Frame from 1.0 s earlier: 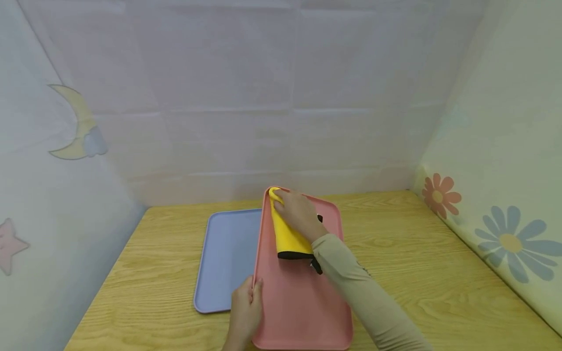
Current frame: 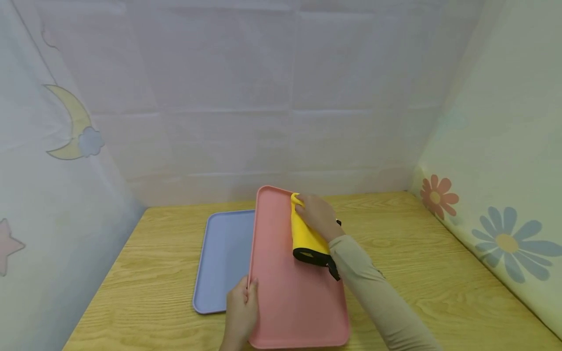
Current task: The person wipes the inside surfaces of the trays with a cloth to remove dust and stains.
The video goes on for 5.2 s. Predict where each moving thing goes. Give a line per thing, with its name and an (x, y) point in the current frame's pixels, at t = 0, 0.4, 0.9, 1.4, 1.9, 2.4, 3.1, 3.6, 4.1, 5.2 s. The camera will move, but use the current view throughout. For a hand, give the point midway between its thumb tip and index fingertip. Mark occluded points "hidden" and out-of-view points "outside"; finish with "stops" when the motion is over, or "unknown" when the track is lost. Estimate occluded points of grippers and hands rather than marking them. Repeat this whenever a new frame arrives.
yellow cloth with black trim: (308, 231) (315, 237) (324, 240) (322, 240) (313, 237) (302, 235) (283, 239) (280, 239) (281, 238) (296, 240)
right hand: (301, 201) (312, 203) (324, 207) (324, 207) (312, 204) (296, 204) (270, 209) (265, 208) (269, 209) (287, 210)

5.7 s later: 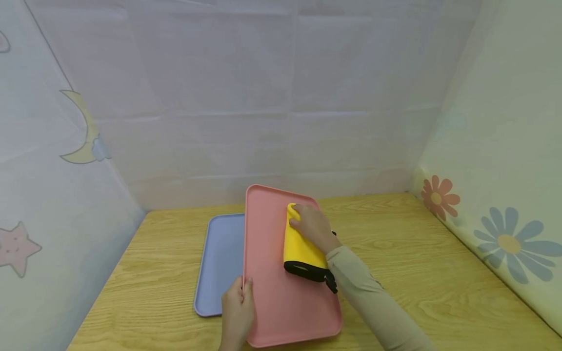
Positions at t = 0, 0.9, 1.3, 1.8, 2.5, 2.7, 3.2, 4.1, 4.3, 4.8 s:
yellow cloth with black trim: (303, 245) (312, 250) (313, 251) (311, 249) (300, 248) (297, 248) (286, 251) (274, 258) stops
right hand: (297, 213) (312, 217) (314, 218) (311, 214) (291, 216) (286, 218) (272, 221) (254, 226) stops

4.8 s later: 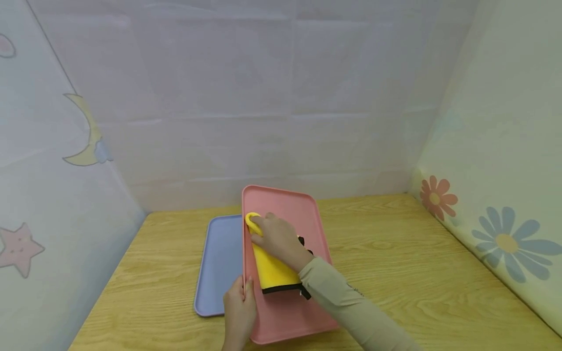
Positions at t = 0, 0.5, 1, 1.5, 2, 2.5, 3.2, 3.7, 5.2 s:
pink tray: (288, 260) (282, 259) (278, 258) (274, 258) (273, 258) (272, 257) (272, 255) (271, 256) (278, 254)
yellow cloth with black trim: (275, 256) (284, 255) (292, 257) (299, 258) (304, 258) (305, 258) (300, 256) (293, 255) (271, 267)
left hand: (257, 285) (251, 285) (247, 285) (244, 285) (243, 285) (243, 284) (243, 282) (242, 282) (250, 278)
right hand: (256, 228) (270, 227) (282, 227) (291, 226) (300, 226) (302, 226) (296, 225) (285, 225) (253, 234)

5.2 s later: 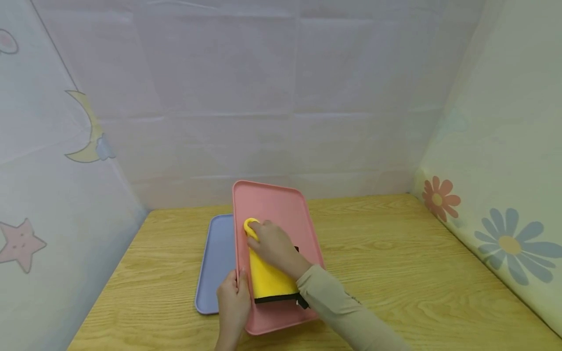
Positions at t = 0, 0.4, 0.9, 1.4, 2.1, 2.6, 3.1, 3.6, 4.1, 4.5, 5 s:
pink tray: (278, 253) (282, 253) (282, 254) (278, 254) (272, 253) (268, 252) (267, 251) stops
yellow cloth with black trim: (271, 266) (268, 271) (270, 270) (276, 267) (293, 265) (303, 266) (306, 267) (301, 269) (289, 270) (280, 275) (271, 281)
left hand: (250, 276) (252, 276) (251, 276) (249, 278) (242, 278) stops
right hand: (253, 233) (249, 239) (251, 238) (260, 236) (282, 234) (296, 237) (301, 236) (288, 238) (273, 242) (260, 241) (248, 249)

